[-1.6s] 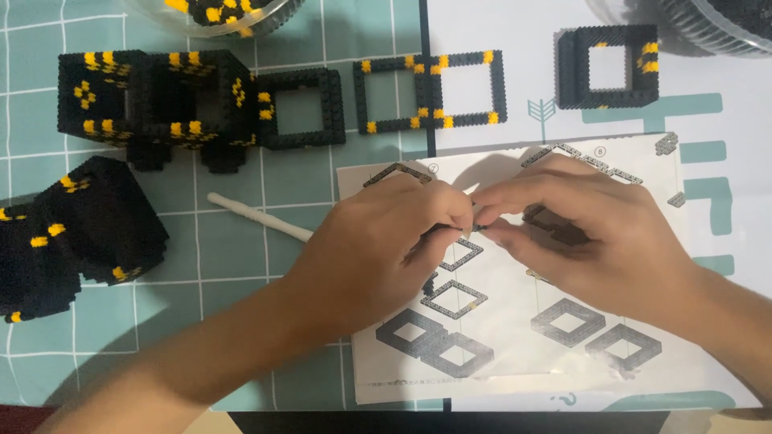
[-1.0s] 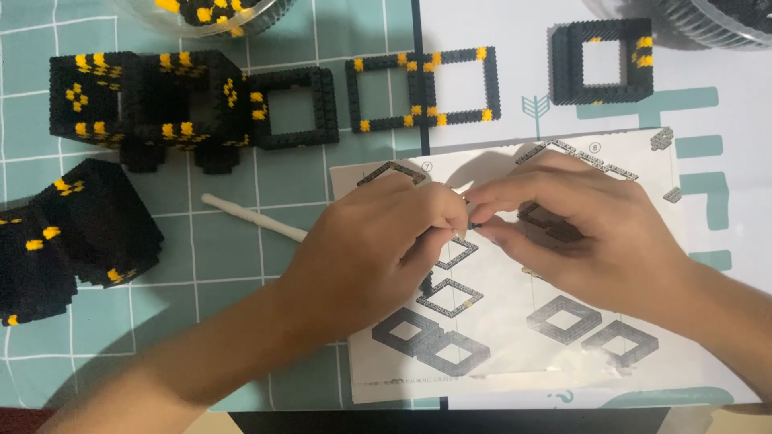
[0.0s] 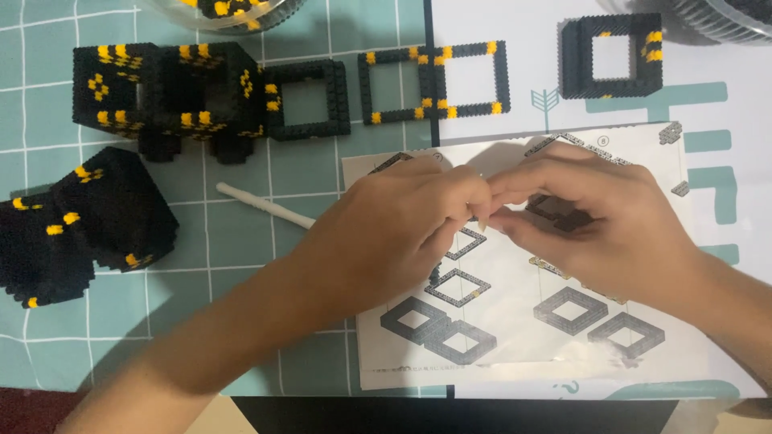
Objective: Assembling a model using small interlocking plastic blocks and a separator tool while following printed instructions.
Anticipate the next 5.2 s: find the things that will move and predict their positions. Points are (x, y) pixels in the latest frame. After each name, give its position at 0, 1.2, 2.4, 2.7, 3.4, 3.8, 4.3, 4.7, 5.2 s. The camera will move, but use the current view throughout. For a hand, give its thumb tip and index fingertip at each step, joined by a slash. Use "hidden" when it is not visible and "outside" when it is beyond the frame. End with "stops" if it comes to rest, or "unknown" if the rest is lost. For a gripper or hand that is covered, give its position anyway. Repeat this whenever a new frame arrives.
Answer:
small white plastic mallet: (287, 215) (321, 218) (426, 195) (441, 231) (463, 229) (464, 228) (477, 224) (467, 231) (465, 220)
black L-shaped block strip: (438, 265) (499, 210) (502, 188) (502, 182) (508, 181) (510, 180) (511, 179) (510, 177) (507, 165)
left hand: (446, 214)/(474, 215) (306, 226)/(316, 204) (386, 202)/(435, 183) (408, 232)/(456, 204) (427, 234)/(430, 235) (410, 238)/(443, 233) (434, 230)/(454, 230) (423, 234)/(444, 230) (410, 223)/(438, 216)
right hand: (494, 223)/(482, 198) (539, 239)/(493, 232) (540, 229)/(501, 215) (538, 213)/(509, 223) (532, 234)/(526, 203) (529, 233)/(522, 202) (531, 231)/(520, 198) (536, 233)/(520, 201) (516, 260)/(504, 193)

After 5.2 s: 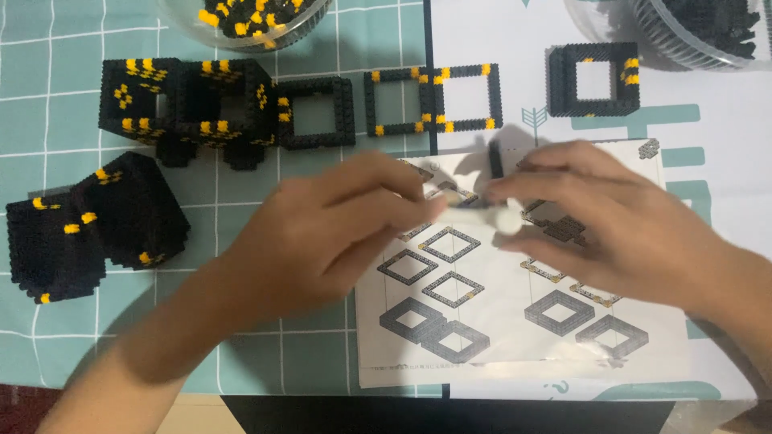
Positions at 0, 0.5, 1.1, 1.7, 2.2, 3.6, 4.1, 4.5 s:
small white plastic mallet: (458, 216) (453, 196) (459, 207) (461, 211) (453, 252) (453, 213) (468, 228) (467, 218)
black L-shaped block strip: (497, 172) (492, 229) (476, 244) (473, 247) (467, 235) (475, 240) stops
left hand: (409, 220)/(435, 213) (401, 207)/(423, 196) (413, 213)/(439, 204) (416, 222)/(441, 209) (416, 261)/(434, 250) (404, 217)/(426, 215) (411, 236)/(444, 226) (412, 229)/(439, 221)
right hand: (506, 260)/(495, 198) (517, 239)/(506, 203) (510, 268)/(519, 248) (513, 262)/(533, 244) (514, 265)/(519, 244) (528, 269)/(523, 237) stops

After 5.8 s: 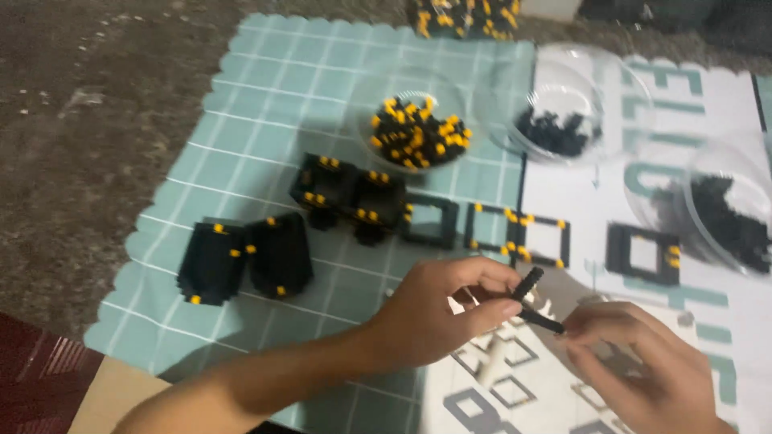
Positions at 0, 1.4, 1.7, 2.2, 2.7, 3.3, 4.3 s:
black L-shaped block strip: (523, 306) (354, 119) (359, 122) (373, 140) (389, 159) (469, 231) (508, 319)
tiny yellow block: hidden hidden hidden hidden (492, 350) (529, 317) (557, 342)
left hand: (513, 307)/(518, 291) (355, 113)/(357, 96) (357, 117)/(359, 99) (362, 120)/(361, 103) (382, 143)/(377, 122) (456, 227)/(481, 215) (516, 302)/(524, 294)
right hand: (570, 348)/(576, 345) (471, 112)/(468, 118) (465, 125)/(470, 128) (479, 129)/(482, 133) (483, 367)/(481, 351) (528, 330)/(516, 316) (559, 354)/(557, 345)

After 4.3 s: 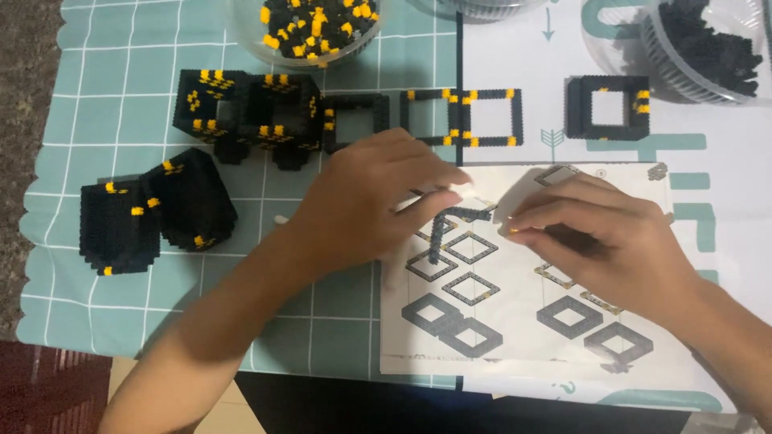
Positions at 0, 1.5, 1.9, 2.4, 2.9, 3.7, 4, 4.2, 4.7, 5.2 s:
small white plastic mallet: (282, 221) (282, 221) (282, 221) (282, 221) (282, 221) (282, 221) (306, 264) (325, 300) (504, 187) (677, 222)
black L-shaped block strip: (446, 216) (503, 209) hidden hidden hidden (457, 226) (457, 226) (457, 226) (457, 226) (453, 235)
left hand: (456, 195)/(465, 183) (494, 209)/(505, 216) (492, 221)/(508, 221) (482, 224)/(505, 222) (485, 233)/(497, 235) (453, 171)/(464, 155) (419, 150)/(429, 138) (417, 179)/(436, 164) (477, 233)/(502, 233) (486, 248)/(481, 221)
right hand: (515, 243)/(512, 233) (521, 234)/(521, 210) (521, 235)/(521, 210) (521, 235)/(518, 212) (520, 238)/(516, 207) (458, 295)/(444, 272) (368, 272)/(350, 246) (378, 288)/(362, 269) (559, 239)/(589, 144) (660, 248)/(620, 243)

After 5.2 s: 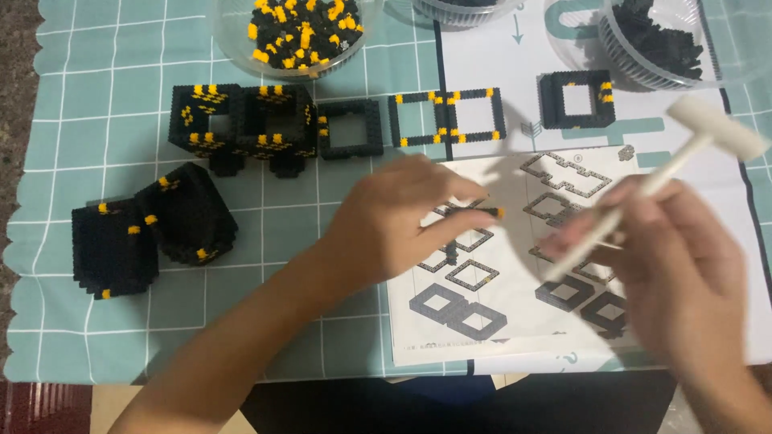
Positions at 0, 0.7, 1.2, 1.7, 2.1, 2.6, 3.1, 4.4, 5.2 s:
small white plastic mallet: (651, 184) (545, 227) (550, 248) (534, 253) (562, 246) (541, 250) (515, 252) (517, 286) (528, 280)
black L-shaped block strip: (456, 219) (451, 230) (446, 241) (444, 250) (444, 248) (432, 244) stops
tiny yellow block: (501, 213) (485, 232) (480, 237) (482, 240) (482, 237) (480, 245) hidden (470, 235) (472, 234)
left hand: (487, 229)/(481, 204) (447, 231)/(457, 216) (448, 236)/(449, 221) (433, 230)/(448, 228) (438, 230)/(449, 227) (428, 228)/(424, 225) (416, 236)/(422, 228) (429, 231)/(427, 219) (429, 237)/(434, 224)
right hand: (637, 214)/(604, 213) (576, 264)/(558, 237) (576, 285)/(571, 249) (560, 292)/(547, 246) (592, 281)/(578, 252) (572, 285)/(556, 244) (545, 286)/(530, 246) (547, 309)/(530, 275) (559, 303)/(545, 280)

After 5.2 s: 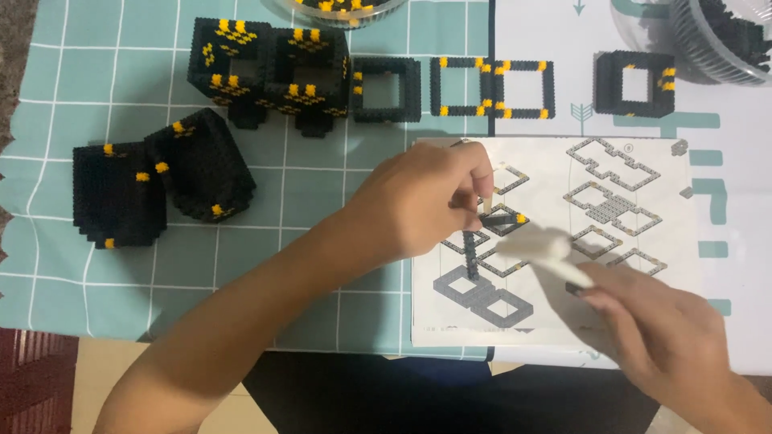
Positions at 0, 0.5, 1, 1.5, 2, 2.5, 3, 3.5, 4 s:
small white plastic mallet: (569, 272) (615, 220) (598, 245) (573, 242) (538, 241) (519, 286) (528, 278) (582, 232) hidden
black L-shaped block strip: (475, 228) (474, 224) (480, 223) (480, 224) (477, 225) (477, 223) (486, 223) (494, 223) (571, 210)
tiny yellow block: (521, 218) (522, 217) (531, 220) (529, 219) (528, 219) (528, 220) (541, 220) (553, 226) hidden
left hand: (471, 218)/(478, 204) (477, 222)/(479, 208) (484, 149)/(482, 136) (478, 242)/(415, 216) (479, 240)/(417, 254) (482, 242)/(426, 260) (484, 239)/(419, 253) (483, 239)/(435, 255) (567, 182)/(579, 168)
right hand: (599, 299)/(584, 273) (645, 254)/(623, 246) (633, 281)/(615, 249) (600, 283)/(595, 243) (574, 282)/(565, 246) (554, 313)/(533, 279) (554, 311)/(545, 266) (610, 266)/(603, 223) (662, 215)/(609, 182)

